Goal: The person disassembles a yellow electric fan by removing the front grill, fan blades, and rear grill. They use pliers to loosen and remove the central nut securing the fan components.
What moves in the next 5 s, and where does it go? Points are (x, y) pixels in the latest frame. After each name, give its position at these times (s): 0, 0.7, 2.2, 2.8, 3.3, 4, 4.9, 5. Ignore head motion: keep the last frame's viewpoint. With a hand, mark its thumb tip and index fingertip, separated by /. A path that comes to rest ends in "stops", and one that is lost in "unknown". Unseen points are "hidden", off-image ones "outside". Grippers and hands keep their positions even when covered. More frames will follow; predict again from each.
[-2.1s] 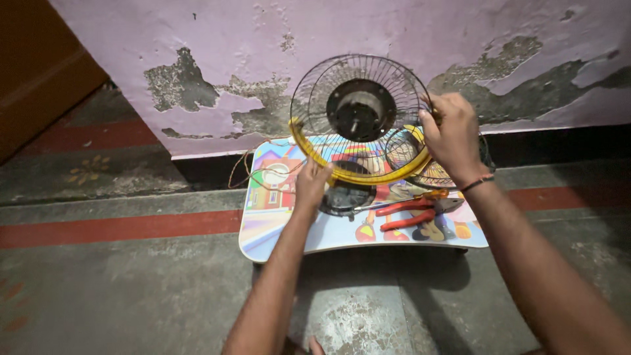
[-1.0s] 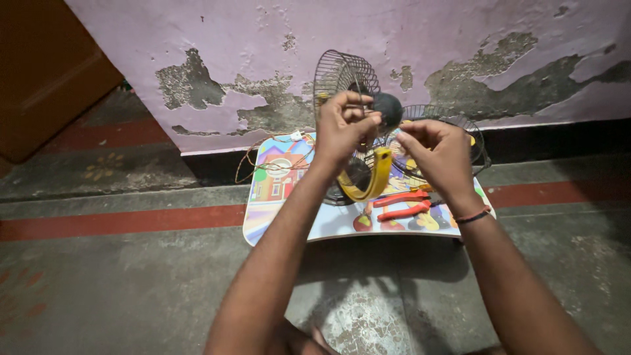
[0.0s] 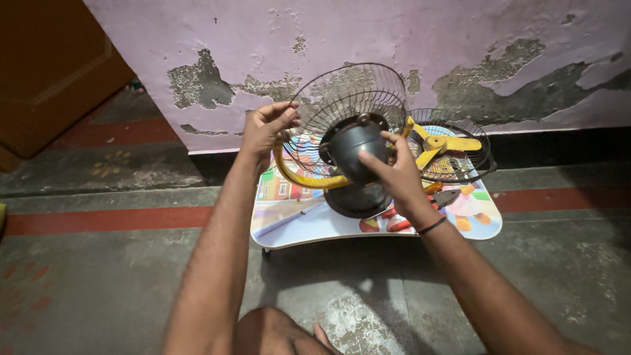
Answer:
red-handled pliers: (432, 204) (432, 204) (432, 204) (432, 204) (432, 204) (432, 204) (418, 218) (419, 218)
yellow-handled screwdriver: (430, 189) (430, 189) (415, 196) (417, 187) (519, 100) (444, 179) (420, 186) (420, 186)
left hand: (293, 110)/(296, 104) (308, 130)/(284, 104) (300, 121)/(290, 117) (300, 119)/(282, 109) (307, 116)/(275, 85) (346, 114)/(326, 63) (341, 119)/(328, 68) (340, 119)/(327, 68)
right hand: (364, 155)/(378, 133) (374, 96)/(390, 69) (427, 197)/(416, 187) (427, 189)/(425, 184) (522, 103)/(547, 82) (447, 182)/(456, 177) (406, 237)/(389, 214) (410, 236)/(392, 216)

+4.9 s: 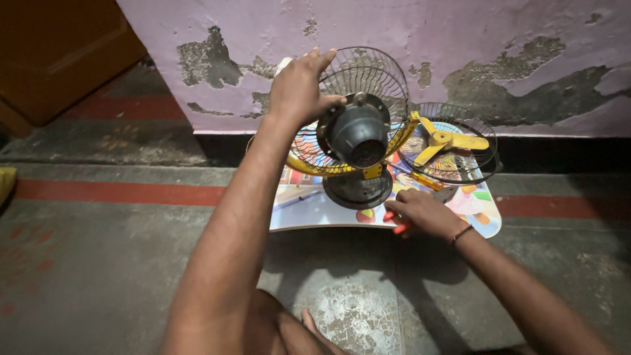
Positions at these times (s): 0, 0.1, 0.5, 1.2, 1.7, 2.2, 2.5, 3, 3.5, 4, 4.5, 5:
red-handled pliers: (414, 212) (415, 212) (466, 145) (418, 105) (424, 129) (405, 162) (392, 166) (396, 160) (385, 168) (388, 174) (383, 171) (392, 171)
left hand: (343, 103)/(333, 48) (342, 104)/(332, 47) (341, 95)/(336, 48) (377, 89)/(376, 89) (356, 84)/(364, 17) (350, 140)/(324, 38) (358, 142)/(320, 34) (325, 102)/(322, 54) (322, 98)/(333, 47) (327, 109)/(333, 46) (328, 113)/(334, 47) (327, 107)/(338, 47)
right hand: (402, 231)/(387, 206) (406, 231)/(389, 209) (452, 146)/(468, 122) (440, 115)/(447, 85) (432, 152)/(427, 158) (437, 171)/(398, 163) (428, 172)/(384, 171) (432, 170)/(384, 171) (416, 181)/(368, 171) (417, 188)/(362, 173) (412, 191)/(365, 173) (418, 185)/(383, 170)

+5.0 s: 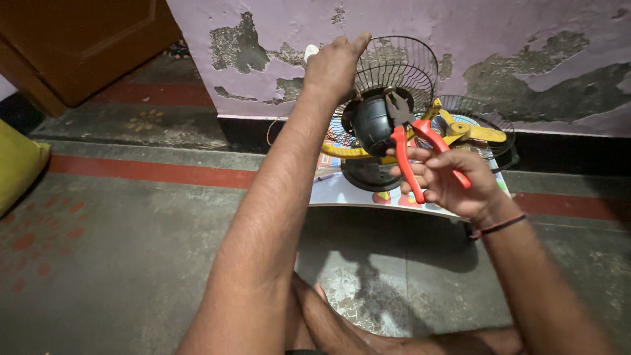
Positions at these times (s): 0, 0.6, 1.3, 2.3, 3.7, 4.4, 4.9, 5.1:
red-handled pliers: (414, 138) (422, 136) hidden (503, 105) (476, 119) (470, 117) (454, 180) (428, 176)
right hand: (435, 161)/(402, 149) (439, 171)/(385, 146) (448, 164)/(387, 141) (443, 164)/(390, 143) (415, 162)/(384, 149) (419, 160)/(389, 146) (443, 201)/(452, 189) (425, 200)/(437, 176)

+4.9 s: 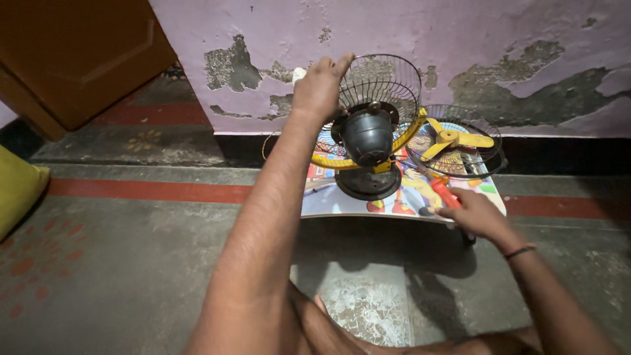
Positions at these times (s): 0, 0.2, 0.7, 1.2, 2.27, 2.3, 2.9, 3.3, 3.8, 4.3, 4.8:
yellow and black table fan: (367, 130) (367, 128) (367, 129) (366, 129) (365, 121) stops
red-handled pliers: (442, 190) (419, 186) (402, 162) stops
left hand: (338, 108)/(350, 51) (335, 107)/(349, 51) (338, 107)/(350, 49) (343, 110)/(353, 50) (371, 74)/(363, 67) (372, 75)/(366, 69) (367, 87)/(372, 81) (364, 83)/(373, 74) (367, 89)/(376, 81) stops
right hand: (438, 208)/(447, 196) (421, 207)/(432, 183) (428, 154)/(435, 153) (381, 104)/(388, 109) (384, 103)/(390, 104) (384, 103)/(390, 103) (385, 100)/(388, 98) (392, 87)/(390, 90) (386, 97)/(389, 100) (387, 98)/(389, 101) (382, 100)/(387, 101)

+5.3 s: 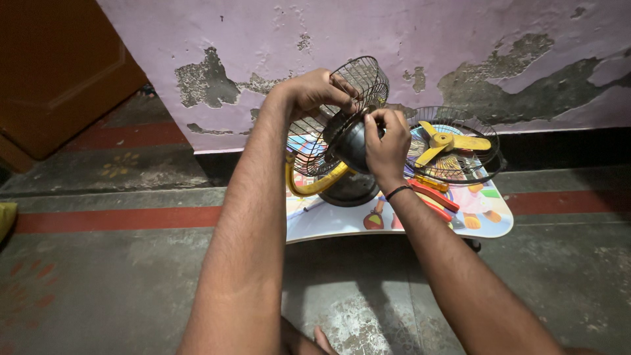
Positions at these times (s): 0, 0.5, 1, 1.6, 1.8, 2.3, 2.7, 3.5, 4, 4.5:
yellow and black table fan: (349, 136) (351, 137) (349, 137) (349, 138) (348, 138) (348, 138) (348, 136) (349, 139) (338, 134) (334, 130)
left hand: (351, 108)/(358, 97) (351, 108)/(356, 96) (349, 110)/(357, 99) (349, 108)/(357, 100) (349, 109)/(357, 101) (351, 108)/(357, 100) (349, 108)/(357, 100) (336, 132)/(329, 109) (307, 154)/(319, 139) (307, 154)/(323, 136)
right hand: (368, 117)/(373, 119) (371, 116)/(369, 121) (372, 113)/(371, 117) (370, 115)/(368, 119) (368, 117)/(371, 117) (368, 116)/(371, 115) (368, 114)/(370, 116) (370, 122)/(373, 119) (337, 161)/(341, 156) (326, 153)/(331, 150)

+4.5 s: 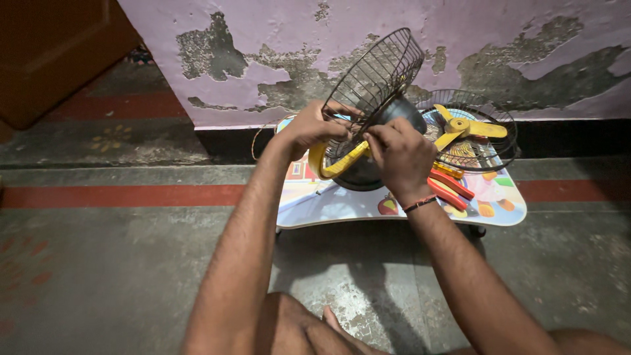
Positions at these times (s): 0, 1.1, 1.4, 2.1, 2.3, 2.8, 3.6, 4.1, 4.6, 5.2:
yellow and black table fan: (375, 110) (375, 121) (379, 122) stops
red-handled pliers: (446, 187) (426, 178) (429, 178) (452, 181) (417, 190) (403, 195) (411, 182) (409, 182) (410, 178) (411, 184)
right hand: (366, 136)/(371, 132) (423, 181)/(433, 169) (430, 190)/(441, 177) (454, 216)/(420, 203) (438, 226)/(396, 211) (429, 224)/(386, 202) (437, 211)/(411, 197) (427, 214)/(407, 199) (430, 209)/(415, 195) (436, 207)/(397, 191)

